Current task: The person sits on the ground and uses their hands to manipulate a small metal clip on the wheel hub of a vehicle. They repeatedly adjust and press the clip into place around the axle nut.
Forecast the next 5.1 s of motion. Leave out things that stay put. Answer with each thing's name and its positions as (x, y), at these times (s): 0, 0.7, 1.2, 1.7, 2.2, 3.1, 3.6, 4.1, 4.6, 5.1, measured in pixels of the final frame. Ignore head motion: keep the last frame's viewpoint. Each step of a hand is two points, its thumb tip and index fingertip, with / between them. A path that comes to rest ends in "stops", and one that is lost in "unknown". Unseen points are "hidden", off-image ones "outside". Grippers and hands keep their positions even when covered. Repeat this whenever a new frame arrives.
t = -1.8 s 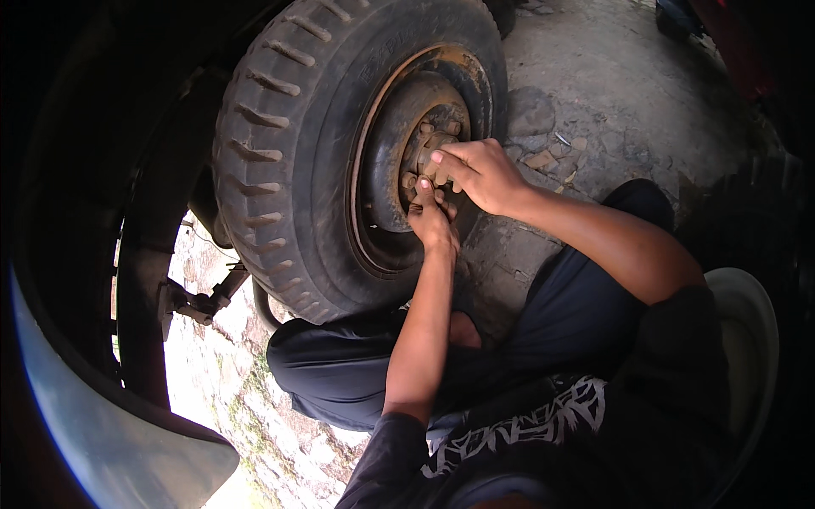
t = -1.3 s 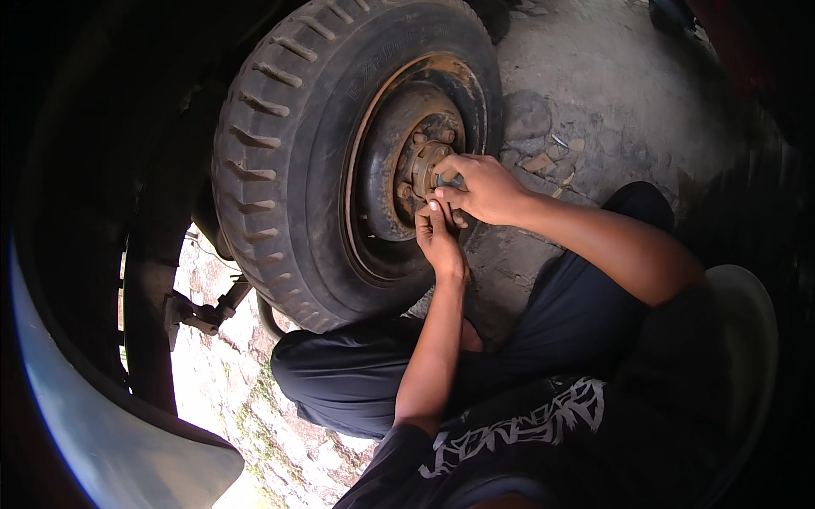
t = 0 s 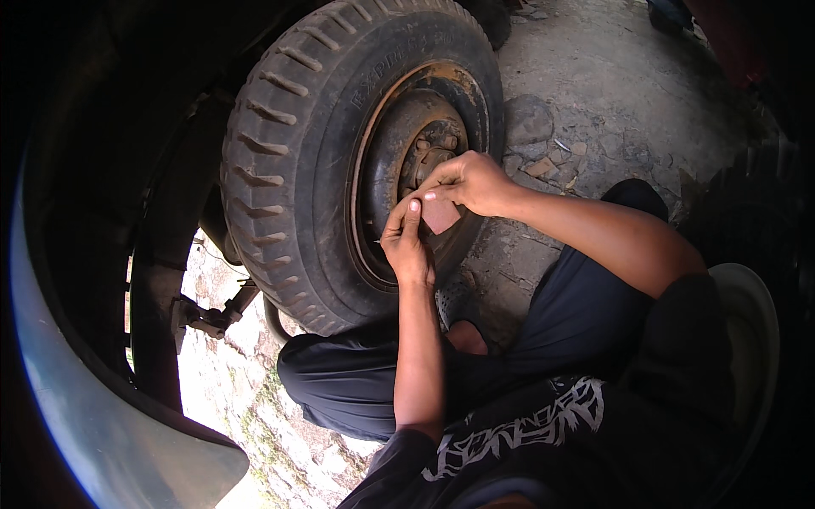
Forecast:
small folded piece of reddish-brown sandpaper: (438, 213) (429, 211) (420, 205) (419, 178) (423, 186) (433, 194) (435, 193) (434, 198) stops
left hand: (413, 201)/(418, 197) (398, 202)/(409, 193) (403, 203)/(407, 193) (415, 206)/(403, 187) (299, 177)/(282, 161) (320, 177)/(238, 157) (344, 191)/(292, 146) (341, 195)/(294, 151) (340, 196)/(292, 155) unknown
right hand: (429, 197)/(426, 190) (415, 198)/(414, 193) (416, 203)/(418, 201) (418, 174)/(418, 167) (430, 184)/(420, 179) (442, 189)/(429, 179) (442, 187)/(430, 177) (444, 198)/(433, 191) (442, 188)/(432, 181) (442, 202)/(436, 197)

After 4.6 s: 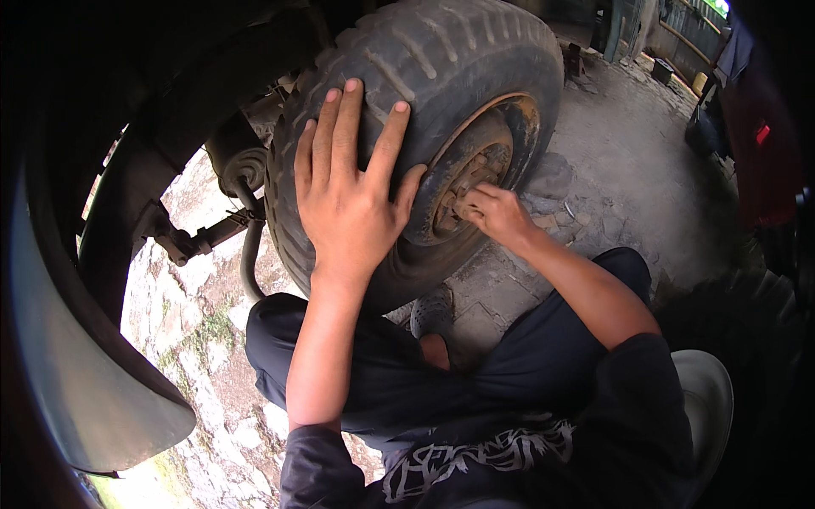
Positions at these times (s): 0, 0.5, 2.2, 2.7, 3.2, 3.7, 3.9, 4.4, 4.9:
small folded piece of reddish-brown sandpaper: (461, 207) (459, 210) (461, 205) (470, 192) (465, 194) (467, 197) (462, 205) (463, 198) (457, 211)
right hand: (471, 203)/(466, 193) (466, 215)/(463, 208) (472, 196)/(464, 185) (474, 184)/(470, 176) (471, 189)/(469, 181) (474, 185)/(473, 178) (470, 190)/(468, 183) (469, 193)/(465, 186) (461, 217)/(456, 213)

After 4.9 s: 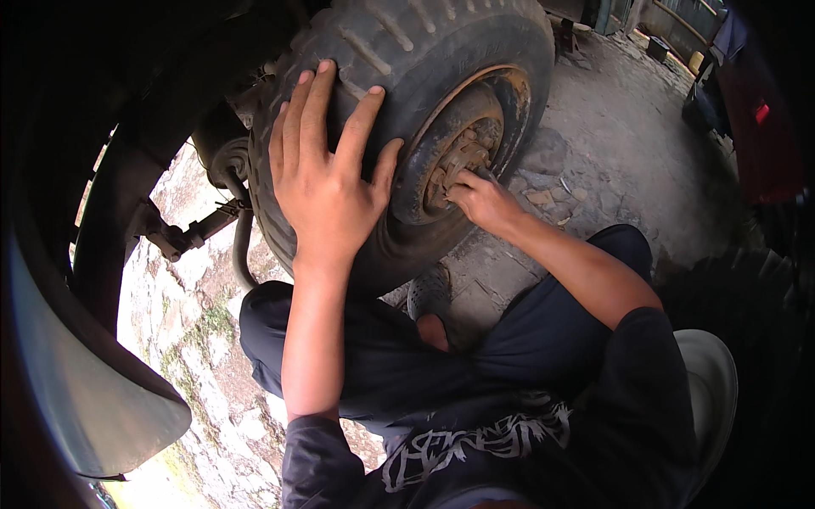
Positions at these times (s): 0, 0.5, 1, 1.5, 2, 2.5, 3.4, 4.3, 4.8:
small folded piece of reddish-brown sandpaper: (450, 190) (449, 179) (450, 177) (455, 174) (453, 181) stops
right hand: (454, 195)/(449, 191) (457, 181)/(453, 173) (454, 183)/(451, 178) (462, 166)/(462, 164) (459, 175)/(458, 172) (458, 184)/(457, 181) (459, 180)/(458, 177) (460, 192)/(453, 189) (460, 194)/(455, 193)

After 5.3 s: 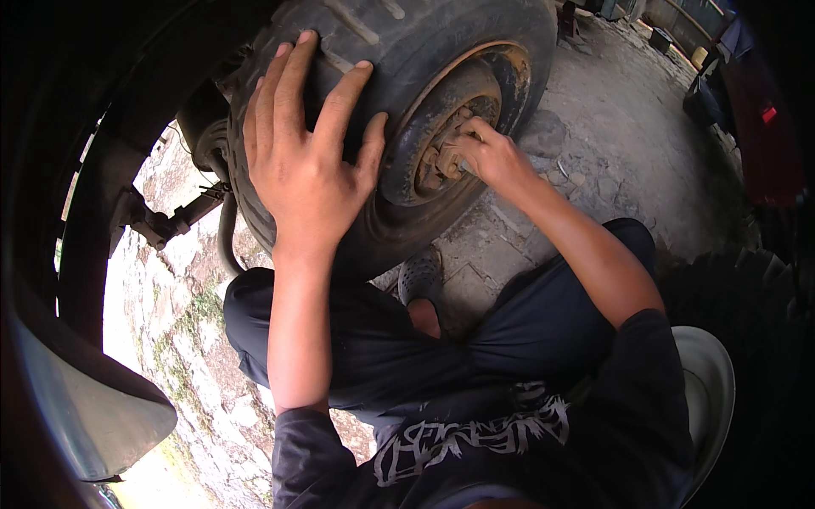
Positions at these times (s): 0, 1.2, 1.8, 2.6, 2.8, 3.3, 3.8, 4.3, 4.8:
small folded piece of reddish-brown sandpaper: (450, 158) (433, 160) (436, 158) (468, 163) (449, 198) (430, 177) (437, 179) stops
left hand: (369, 115)/(367, 68) (371, 117)/(368, 70) (370, 117)/(368, 72) (461, 168)/(479, 177) (437, 175)/(458, 182) (441, 176)/(437, 177) (440, 167)/(441, 169) stops
right hand: (463, 155)/(453, 147) (446, 171)/(441, 168) (444, 170)/(441, 166) (467, 156)/(470, 144) (455, 204)/(451, 176) (464, 186)/(460, 148) (491, 186)/(478, 150) (491, 190)/(477, 160) (488, 189)/(476, 161)

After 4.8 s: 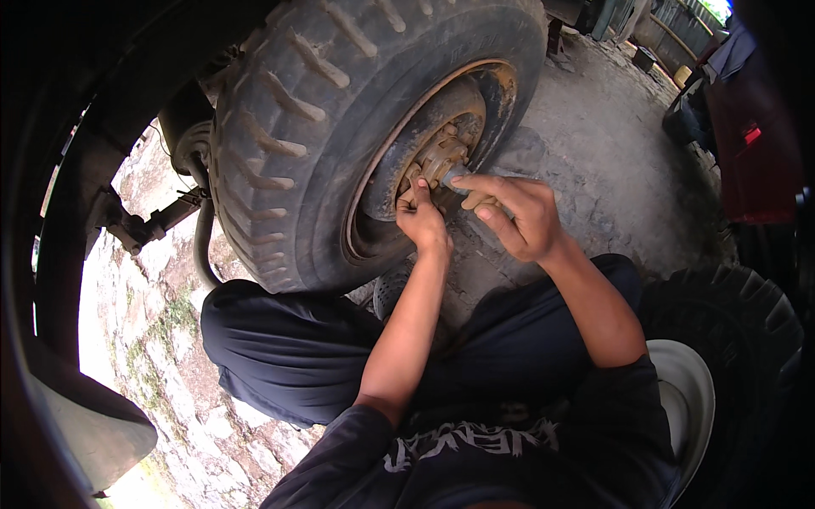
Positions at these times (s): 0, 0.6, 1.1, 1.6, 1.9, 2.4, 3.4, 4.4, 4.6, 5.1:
small folded piece of reddish-brown sandpaper: (415, 190) (414, 192) (415, 192) (414, 187) (414, 186) (419, 189) (411, 184) (413, 183) (411, 185) (418, 206)
right hand: (470, 209)/(459, 180) (487, 212)/(473, 183) (478, 211)/(469, 192) (474, 212)/(465, 193) (475, 210)/(466, 192) (476, 211)/(467, 194) (480, 217)/(470, 200) (480, 224)/(471, 207) (479, 226)/(471, 207) (475, 230)/(467, 215)

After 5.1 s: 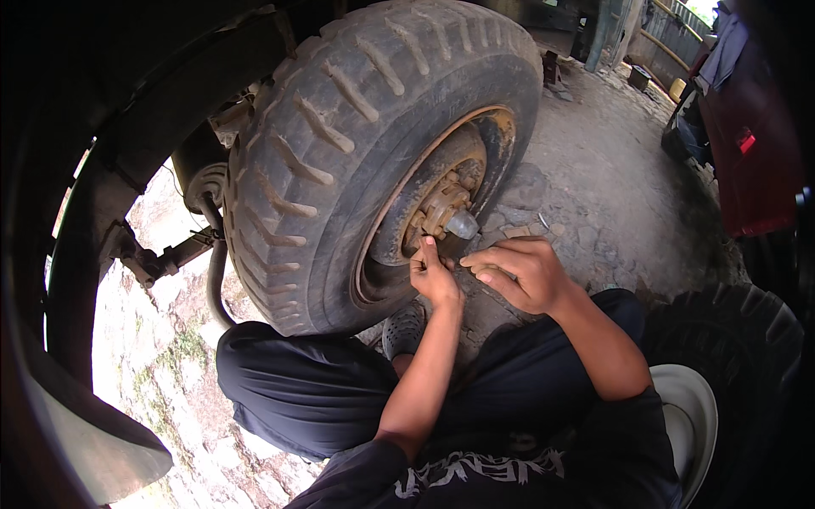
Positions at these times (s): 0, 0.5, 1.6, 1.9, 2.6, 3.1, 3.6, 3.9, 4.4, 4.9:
small folded piece of reddish-brown sandpaper: (424, 249) (442, 234) (441, 223) (438, 230) (440, 232) (430, 234) (432, 235) (434, 237) (439, 237) (444, 227)
left hand: (424, 236)/(430, 247) (427, 229)/(442, 220) (295, 148)/(274, 121) (265, 140)/(252, 123) (226, 154)/(237, 161) (221, 148)/(233, 160) (221, 149)/(232, 160) (220, 148)/(233, 157) (332, 196)/(313, 141) (429, 270)/(431, 246)
right hand: (478, 275)/(470, 261) (461, 230)/(467, 218) (445, 202)/(457, 213) (436, 209)/(453, 222) (440, 216)/(452, 225) (432, 213)/(449, 229) (433, 217)/(446, 226) (434, 217)/(445, 227) (437, 222)/(447, 227) (442, 207)/(452, 219)

